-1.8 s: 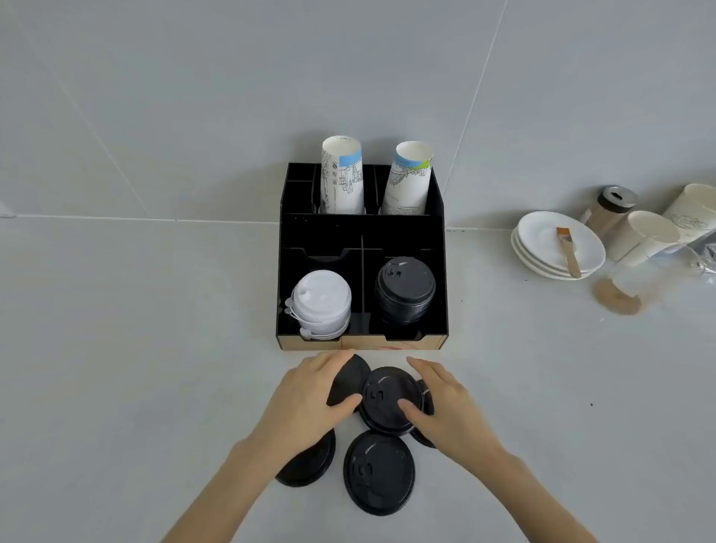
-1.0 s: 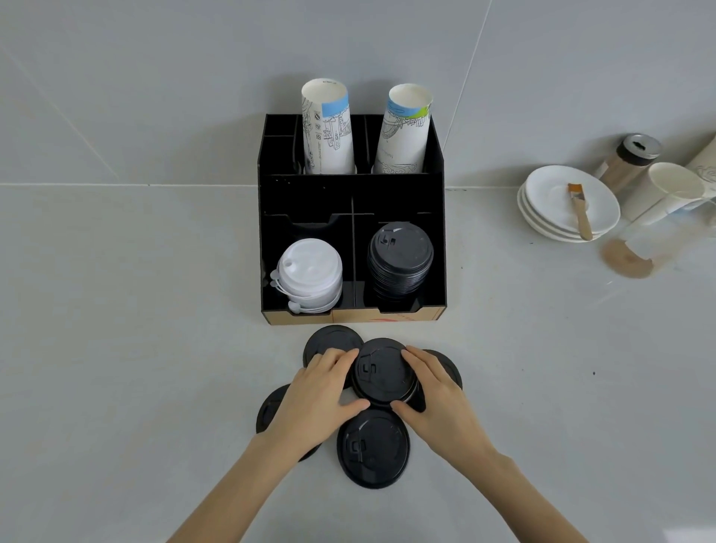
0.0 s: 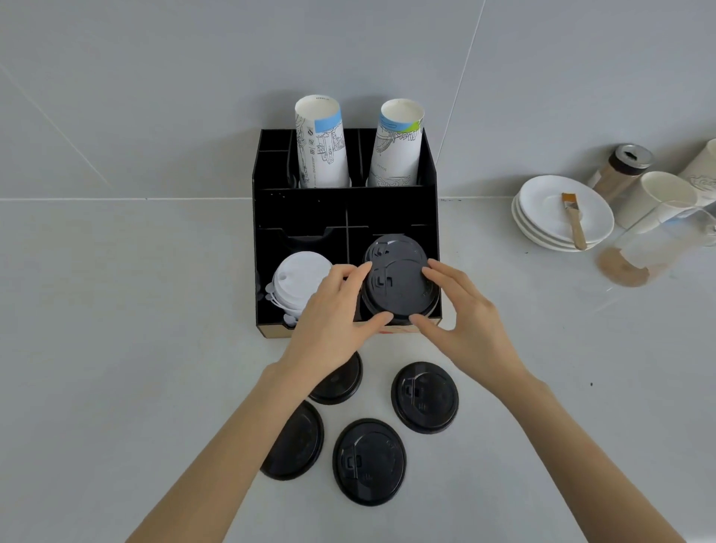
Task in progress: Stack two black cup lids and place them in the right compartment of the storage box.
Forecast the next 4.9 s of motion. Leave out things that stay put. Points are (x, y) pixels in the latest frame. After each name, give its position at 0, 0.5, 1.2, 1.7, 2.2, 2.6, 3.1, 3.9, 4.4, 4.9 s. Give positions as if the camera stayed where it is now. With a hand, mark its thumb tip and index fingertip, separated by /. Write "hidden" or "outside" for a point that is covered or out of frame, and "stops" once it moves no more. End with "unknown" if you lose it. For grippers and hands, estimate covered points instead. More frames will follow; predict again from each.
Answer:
black cup lid: (399, 288) (396, 252) (394, 255) (396, 257) (396, 259) (396, 259) (396, 259) (396, 259) hidden hidden
black cup lid: (424, 396) (424, 396) (424, 396) (424, 396) (424, 396) (424, 396) (428, 395) (415, 317) (401, 253) (396, 250)
left hand: (391, 309)/(370, 254) (386, 272)/(371, 227) (380, 274)/(370, 231) (381, 280)/(372, 235) (385, 333)/(381, 292) (407, 398)/(399, 354) (417, 409)/(404, 359) (404, 341)/(384, 277) (389, 278)/(374, 232) (383, 273)/(368, 231)
right hand: (413, 314)/(421, 266) (404, 277)/(417, 241) (396, 277)/(413, 246) (405, 284)/(417, 248) (444, 362)/(449, 322) (446, 403)/(452, 370) (443, 402)/(448, 373) (419, 338)/(439, 289) (402, 277)/(427, 241) (396, 273)/(420, 241)

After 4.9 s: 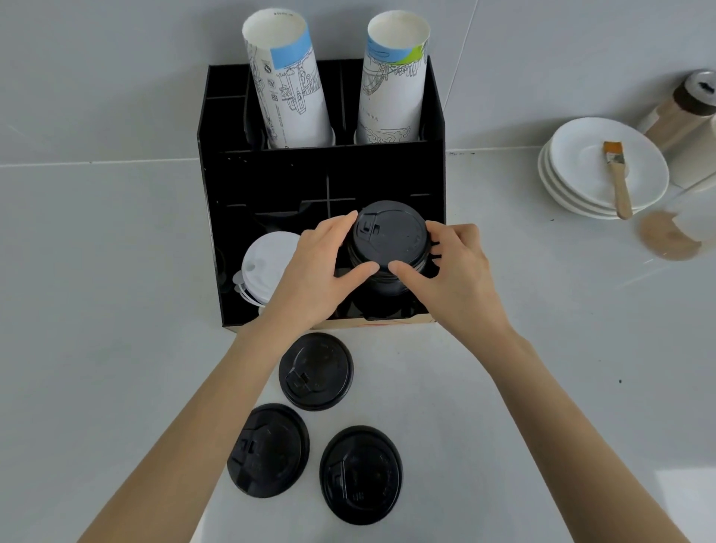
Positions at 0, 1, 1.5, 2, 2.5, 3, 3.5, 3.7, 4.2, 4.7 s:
black cup lid: (389, 234) (380, 245) (380, 245) (380, 245) (380, 245) (380, 245) hidden hidden hidden hidden
black cup lid: (315, 371) (315, 371) (315, 371) (312, 375) (334, 363) (378, 289) (391, 240) stops
left hand: (374, 261)/(354, 205) (304, 342)/(293, 293) (298, 395)/(280, 345) (307, 402)/(283, 342) (331, 398)/(305, 316) (364, 319)/(343, 239) (376, 266)/(371, 205) (380, 262)/(375, 202) (381, 265)/(375, 205) (371, 271)/(362, 211)
right hand: (390, 262)/(422, 217) (356, 349)/(356, 308) (340, 389)/(341, 339) (330, 397)/(336, 344) (348, 399)/(362, 332) (388, 327)/(415, 261) (400, 274)/(429, 227) (401, 272)/(429, 229) (402, 272)/(428, 235) (414, 281)/(432, 240)

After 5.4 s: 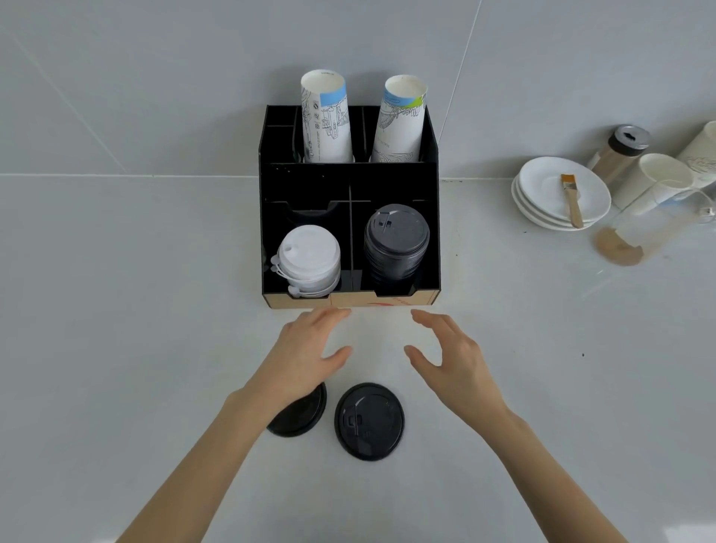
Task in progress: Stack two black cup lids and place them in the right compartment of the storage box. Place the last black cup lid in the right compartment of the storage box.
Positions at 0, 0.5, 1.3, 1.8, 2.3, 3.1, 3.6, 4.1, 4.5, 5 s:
black cup lid: (369, 421) (369, 421) (377, 399) (381, 347) (392, 281) (399, 223) stops
left hand: (353, 345)/(352, 305) (360, 429)/(356, 373) (371, 421)/(365, 359) (376, 365)/(369, 305) (383, 298)/(373, 244) (386, 237)/(384, 198) (385, 243)/(381, 204) (389, 240)/(384, 202) (380, 237)/(373, 198) (314, 284)/(314, 254)
right hand: (406, 346)/(409, 311) (390, 435)/(394, 382) (396, 421)/(396, 373) (401, 368)/(404, 325) (409, 303)/(416, 265) (412, 243)/(423, 215) (407, 249)/(420, 222) (410, 246)/(422, 221) (410, 248)/(420, 218) (365, 294)/(362, 264)

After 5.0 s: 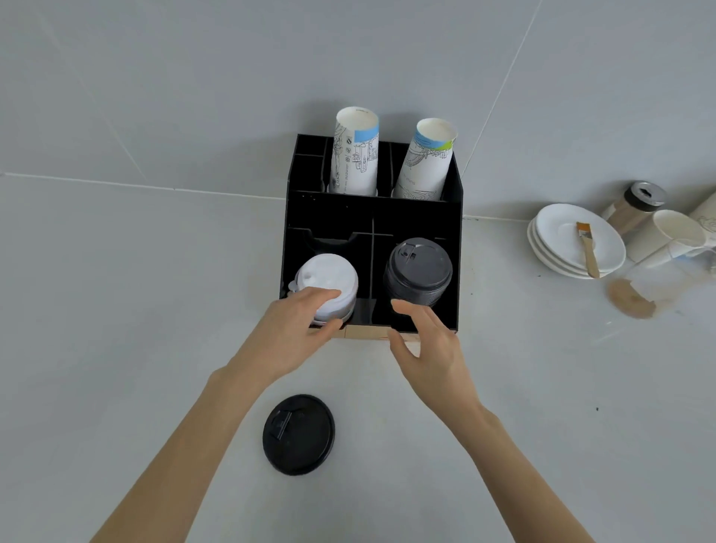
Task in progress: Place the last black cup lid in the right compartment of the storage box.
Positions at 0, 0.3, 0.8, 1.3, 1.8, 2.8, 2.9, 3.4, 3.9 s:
black cup lid: (299, 434) (299, 434) (299, 434) (298, 434) (313, 410) (409, 294) (412, 280) (423, 260) (420, 262)
left hand: (336, 318)/(337, 287) (297, 370)/(296, 331) (281, 434)/(276, 384) (291, 450)/(283, 396) (304, 431)/(299, 376) (403, 312)/(389, 264) (408, 301)/(394, 254) (420, 279)/(408, 237) (417, 278)/(406, 239)
right hand: (387, 332)/(386, 302) (355, 376)/(351, 343) (317, 449)/(313, 396) (308, 454)/(307, 403) (325, 428)/(326, 381) (417, 317)/(423, 282) (422, 306)/(427, 272) (432, 283)/(439, 251) (428, 283)/(438, 254)

